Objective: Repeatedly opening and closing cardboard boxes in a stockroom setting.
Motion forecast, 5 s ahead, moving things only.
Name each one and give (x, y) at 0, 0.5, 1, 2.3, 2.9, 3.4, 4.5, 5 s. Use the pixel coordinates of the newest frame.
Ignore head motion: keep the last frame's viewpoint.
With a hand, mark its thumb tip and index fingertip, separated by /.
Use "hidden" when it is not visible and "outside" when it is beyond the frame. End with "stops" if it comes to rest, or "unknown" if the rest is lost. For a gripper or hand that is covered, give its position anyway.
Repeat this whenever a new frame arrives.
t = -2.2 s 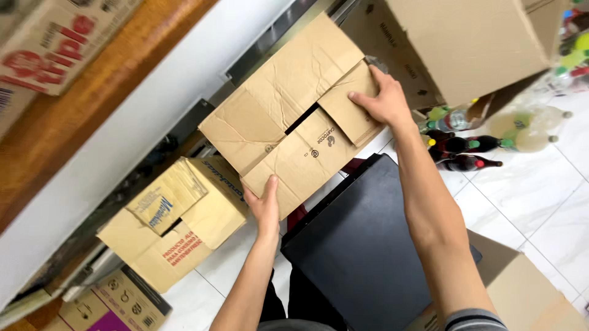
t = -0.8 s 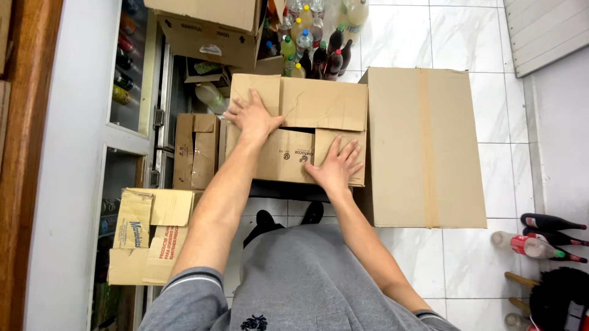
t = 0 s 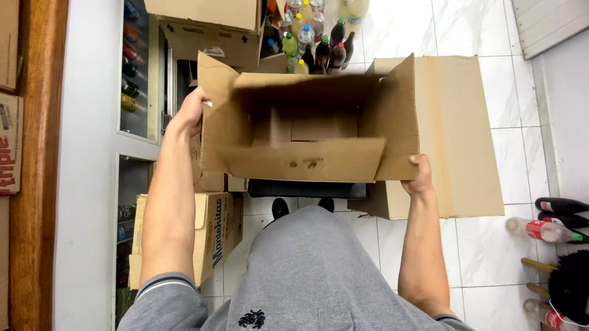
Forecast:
brown Dos Hermanos cardboard box: (308, 124) (308, 115) (311, 81) (320, 94) (327, 97) (323, 78) (417, 131) (430, 138)
left hand: (208, 98)/(215, 100) (200, 90)/(223, 96) (188, 64)/(222, 69) (221, 5)/outside (196, 27)/(194, 29) (205, 36)/(207, 38) (372, 96)/(359, 91) (412, 126)/(405, 104)
right hand: (411, 159)/(402, 139) (417, 120)/(398, 117) (408, 103)/(392, 95) (406, 129)/(402, 110) (359, 168)/(395, 145) (387, 153)/(401, 148) (472, 214)/(474, 219) (447, 187)/(474, 180)

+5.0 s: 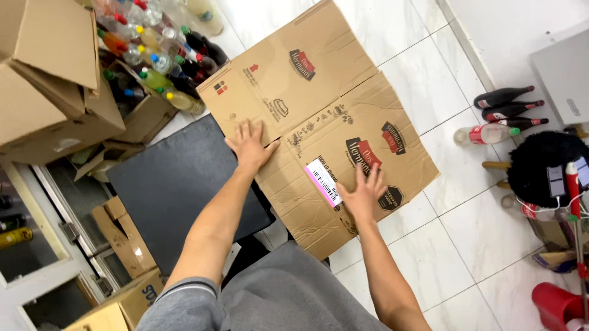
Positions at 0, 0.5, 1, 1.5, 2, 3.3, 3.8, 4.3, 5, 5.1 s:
brown Dos Hermanos cardboard box: (318, 129) (325, 124) (335, 121) stops
yellow Mantekitas cardboard box: (120, 305) (120, 305) (120, 305) outside outside (138, 226) (138, 227) (139, 213) (101, 231) (101, 233)
left hand: (276, 143)/(261, 122) (248, 179)/(232, 161) outside outside outside (87, 243)/(41, 228) outside/(58, 254) outside/(28, 260) (3, 263)/outside (56, 241)/outside
right hand: (341, 185)/(363, 165) (313, 182)/(328, 157) (149, 279)/(142, 267) outside/(94, 314) outside/(50, 321) (171, 239)/(163, 195) (195, 185)/(196, 170) (221, 162)/(218, 147) (156, 231)/(169, 190) (134, 263)/(143, 204)

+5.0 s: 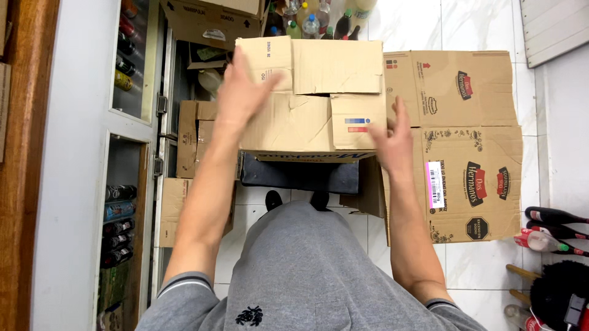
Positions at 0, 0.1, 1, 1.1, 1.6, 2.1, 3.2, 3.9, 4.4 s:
yellow Mantekitas cardboard box: (311, 99) (309, 101) (318, 104) (314, 99) (301, 86) (379, 103) (453, 144) (452, 139) (455, 134)
left hand: (275, 68)/(239, 50) (304, 81)/(248, 38) (214, 63)/(223, 64) (209, 47)/(214, 52) (172, 9)/(188, 14) (324, 86)/(292, 57) (419, 167)/(434, 139) (429, 160)/(443, 128) (401, 156)/(406, 134)
right hand: (379, 120)/(396, 98) (340, 135)/(390, 93) (352, 169)/(376, 137) (344, 167)/(367, 137) (342, 152)/(355, 142) (411, 164)/(421, 160) (437, 192)/(468, 186) (430, 180)/(462, 179) (416, 170)/(442, 161)

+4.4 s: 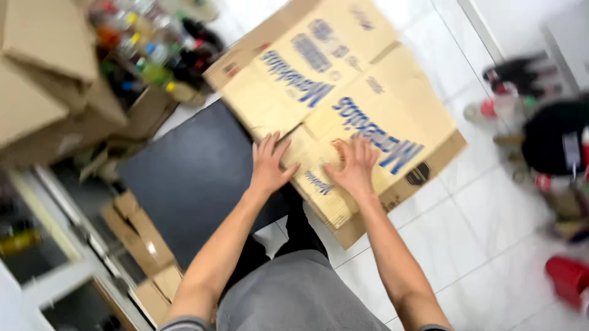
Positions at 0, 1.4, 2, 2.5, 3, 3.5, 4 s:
yellow Mantekitas cardboard box: (336, 106) hidden hidden (325, 91) stops
brown Billiken cardboard box: (136, 232) (98, 252) (87, 253) outside outside (43, 256) (31, 267)
left hand: (297, 166)/(289, 140) (155, 250)/(164, 267) (153, 260)/(168, 264) (87, 318)/(95, 325) (39, 282)/(27, 290) (44, 217)/outside outside
right hand: (322, 168)/(340, 141) (131, 206)/(121, 196) (120, 207)/(103, 197) (6, 235)/outside (116, 184)/(120, 140) (148, 211)/(151, 154) (188, 166)/(184, 150)

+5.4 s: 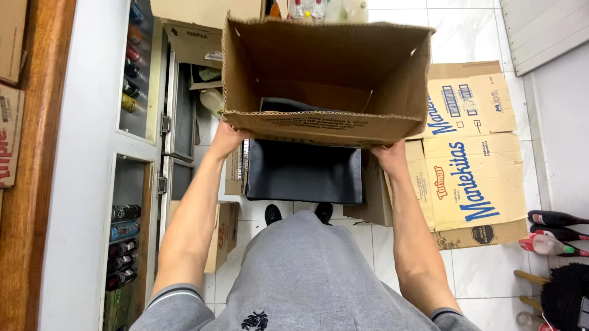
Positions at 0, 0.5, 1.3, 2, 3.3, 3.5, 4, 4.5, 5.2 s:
brown Billiken cardboard box: (324, 83) (328, 90) (428, 161) (423, 167) (458, 158) stops
Galletitas Crackers cardboard box: (236, 170) (236, 170) (236, 170) (236, 170) (236, 170) (236, 170) (236, 170) (239, 166) (216, 159)
left hand: (248, 134)/(244, 104) (269, 125)/(237, 82) (397, 137)/(381, 132) (439, 180)/(450, 152) (293, 195)/(283, 188) (263, 206)/(256, 205) (253, 205)/(251, 217) (250, 195)/(249, 207) (231, 195)/(229, 207)
right hand: (373, 150)/(383, 120) (376, 148)/(391, 134) (479, 240)/(482, 240) (470, 210)/(491, 213) (335, 174)/(347, 175) (291, 173)/(302, 171) (240, 152)/(243, 148) (240, 147)/(241, 139) (217, 137)/(217, 126)

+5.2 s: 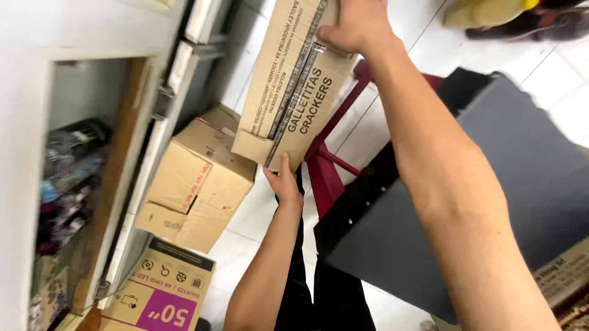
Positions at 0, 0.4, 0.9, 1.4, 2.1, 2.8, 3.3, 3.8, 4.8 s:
Galletitas Crackers cardboard box: (294, 78) (335, 82) outside outside outside outside outside outside outside
left hand: (284, 154)/(268, 157) (249, 208)/(200, 197) outside/(469, 289) outside unknown
right hand: (321, 32)/(334, 6) outside outside outside outside outside outside outside outside

